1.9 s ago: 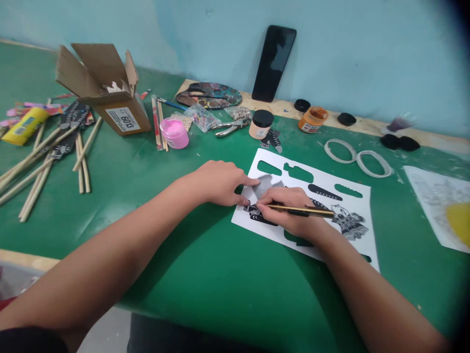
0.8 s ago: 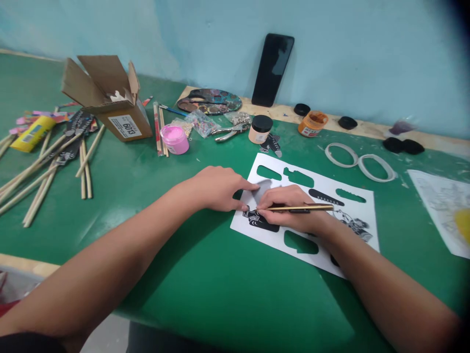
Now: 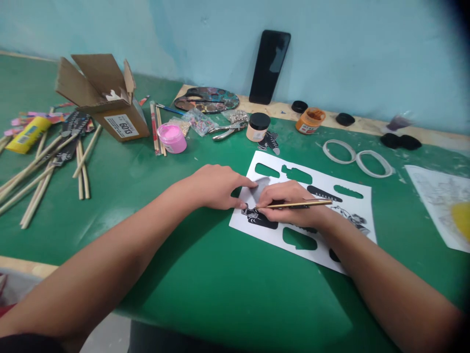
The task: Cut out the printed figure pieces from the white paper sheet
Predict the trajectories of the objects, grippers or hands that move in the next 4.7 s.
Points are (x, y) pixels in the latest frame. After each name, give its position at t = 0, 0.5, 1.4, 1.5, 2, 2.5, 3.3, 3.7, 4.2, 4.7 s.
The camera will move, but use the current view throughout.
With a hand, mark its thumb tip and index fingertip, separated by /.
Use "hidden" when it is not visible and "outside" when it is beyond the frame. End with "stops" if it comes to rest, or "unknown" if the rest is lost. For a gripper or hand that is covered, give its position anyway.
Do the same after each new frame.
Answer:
white printed paper sheet: (304, 211) (304, 211) (304, 211) (304, 211) (314, 211) (325, 213) (320, 209) stops
yellow craft knife: (295, 204) (297, 205) (309, 186) (312, 182) (272, 207) (275, 208) (293, 201) (294, 205) (293, 198) (291, 201)
left hand: (244, 206)/(256, 185) (244, 207)/(255, 187) (248, 203)/(248, 180) (250, 197)/(234, 188) (247, 195)/(235, 189) (269, 218)/(245, 220) (269, 204)/(262, 197) (265, 204)/(257, 185) (267, 204)/(258, 180) (265, 199)/(258, 178)
right hand: (263, 212)/(262, 215) (265, 211)/(265, 215) (271, 193)/(274, 193) (275, 184)/(280, 187) (255, 198)/(248, 188) (269, 191)/(262, 185) (269, 191)/(284, 189) (270, 191)/(287, 191) (268, 193)/(283, 189) (266, 194)/(282, 192)

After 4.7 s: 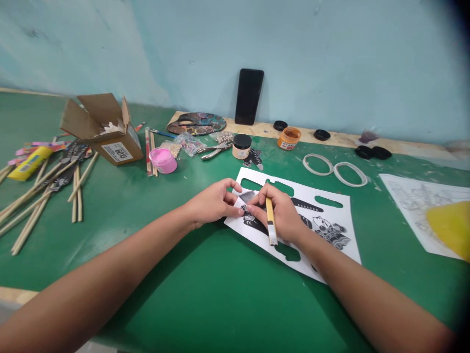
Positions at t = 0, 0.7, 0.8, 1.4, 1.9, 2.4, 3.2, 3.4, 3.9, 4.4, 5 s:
white printed paper sheet: (294, 221) (294, 220) (294, 220) (294, 221) (293, 218) (291, 217) (259, 184) (253, 186) stops
yellow craft knife: (270, 215) (269, 218) (270, 218) (275, 216) (255, 220) (300, 225) (294, 238) (285, 236) (283, 236) (281, 236) (279, 234)
left hand: (246, 214)/(240, 194) (246, 213)/(240, 194) (247, 213)/(241, 194) (247, 215)/(243, 196) (239, 210)/(241, 204) (239, 215)/(237, 226) (229, 223)/(248, 204) (234, 229)/(254, 209) unknown
right hand: (248, 209)/(262, 206) (252, 205)/(263, 211) (253, 204)/(263, 211) (258, 200)/(257, 197) (244, 215)/(240, 205) (280, 204)/(275, 199) (251, 236)/(251, 232) (247, 237)/(247, 240) (245, 237)/(245, 240) (245, 238)/(244, 240) (245, 240)/(242, 242)

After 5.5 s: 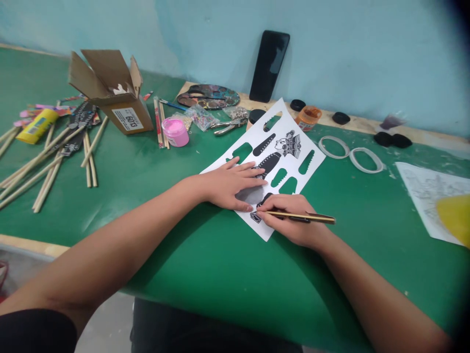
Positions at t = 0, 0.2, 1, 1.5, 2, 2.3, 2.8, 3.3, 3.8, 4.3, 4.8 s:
white printed paper sheet: (267, 164) (267, 164) (299, 189) (303, 214) (302, 210) (302, 210) (302, 210) (302, 210) (302, 210) (306, 227) (290, 264)
yellow craft knife: (297, 216) (299, 217) (311, 210) (325, 200) (287, 198) (286, 197) (287, 198) (287, 207) (291, 209) (287, 241) (322, 211)
left hand: (252, 211)/(268, 183) (251, 211)/(268, 183) (254, 194)/(261, 185) (245, 202)/(265, 183) stops
right hand: (261, 214)/(259, 218) (262, 213)/(261, 219) (268, 208)/(268, 211) (267, 200)/(264, 202) (253, 201)/(251, 203) (253, 202)/(250, 204) (253, 202)/(250, 204) (255, 205)/(256, 211) (255, 203)/(259, 210) (267, 211)/(259, 197) (271, 193)/(255, 182)

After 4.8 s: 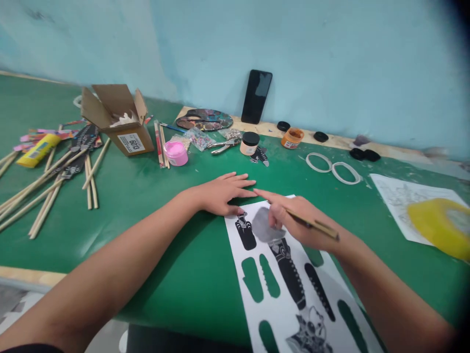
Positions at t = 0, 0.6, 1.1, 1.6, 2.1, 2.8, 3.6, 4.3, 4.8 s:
yellow craft knife: (310, 223) (282, 205) (278, 202) (277, 202) (278, 204) (281, 212) (275, 230) (266, 229) (270, 221)
left hand: (243, 215)/(258, 196) (241, 210)/(256, 199) (242, 211)/(257, 199) (242, 211)/(256, 199) (241, 211)/(255, 203) (242, 211)/(255, 206) (242, 211)/(255, 207) (245, 218)/(244, 198) (248, 222)/(244, 203)
right hand: (266, 208)/(251, 198) (251, 208)/(253, 211) (249, 208)/(248, 209) (249, 209)/(248, 212) (251, 209)/(249, 212) (253, 212)/(253, 217) (251, 214)/(255, 223) (252, 209)/(252, 207) (256, 213)/(263, 209)

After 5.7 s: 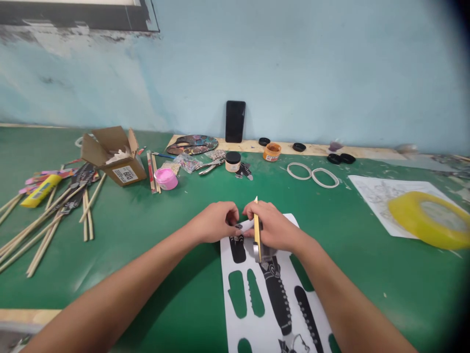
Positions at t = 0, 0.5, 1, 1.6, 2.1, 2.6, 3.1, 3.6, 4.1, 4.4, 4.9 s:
white printed paper sheet: (275, 284) (276, 280) (283, 279) (282, 278) (283, 277) (283, 277) (279, 278) (279, 279) (240, 286) (236, 282) (236, 282)
yellow craft knife: (257, 232) (270, 226) (278, 228) (281, 232) (280, 235) (277, 234) (277, 238) (275, 229) (293, 210) (277, 209) (272, 212)
left hand: (238, 233)/(235, 224) (251, 221)/(246, 205) (255, 214)/(246, 202) (256, 217)/(248, 202) (258, 218)/(248, 203) (257, 215)/(248, 204) (259, 219)/(249, 207) (251, 214)/(243, 204) (239, 223)/(243, 202) (237, 224)/(244, 213) (236, 224)/(245, 218)
right hand: (247, 233)/(251, 223) (256, 217)/(267, 215) (258, 220)/(273, 215) (263, 220)/(276, 216) (265, 222)/(277, 220) (260, 221)/(274, 218) (260, 224)/(270, 222) (262, 218)/(273, 217) (263, 192)/(254, 198) (247, 216)/(247, 216) (247, 220)/(245, 222)

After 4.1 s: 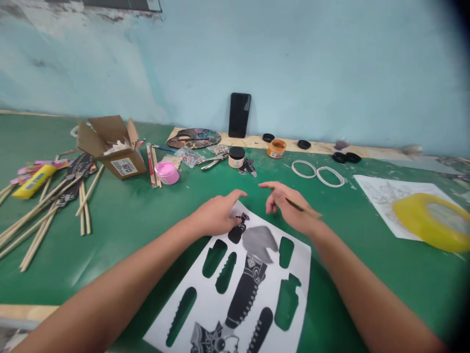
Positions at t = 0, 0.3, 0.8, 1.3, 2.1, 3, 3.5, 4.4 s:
white printed paper sheet: (244, 284) (239, 281) (239, 281) (239, 281) (239, 281) (239, 281) (246, 286) (259, 282)
yellow craft knife: (301, 209) (283, 207) (278, 210) (278, 209) (278, 210) (281, 213) (268, 229) (285, 230)
left hand: (242, 220)/(247, 199) (240, 221)/(248, 210) (239, 221)/(249, 216) (239, 222)/(250, 216) (239, 221)/(249, 215) (239, 222)/(250, 215) (243, 231)/(244, 202) (260, 216)/(256, 219)
right hand: (269, 189)/(259, 195) (252, 213)/(251, 213) (252, 218)/(249, 220) (251, 219)/(249, 220) (251, 219)/(248, 221) (252, 218)/(251, 223) (251, 233)/(265, 223) (267, 222)/(279, 216)

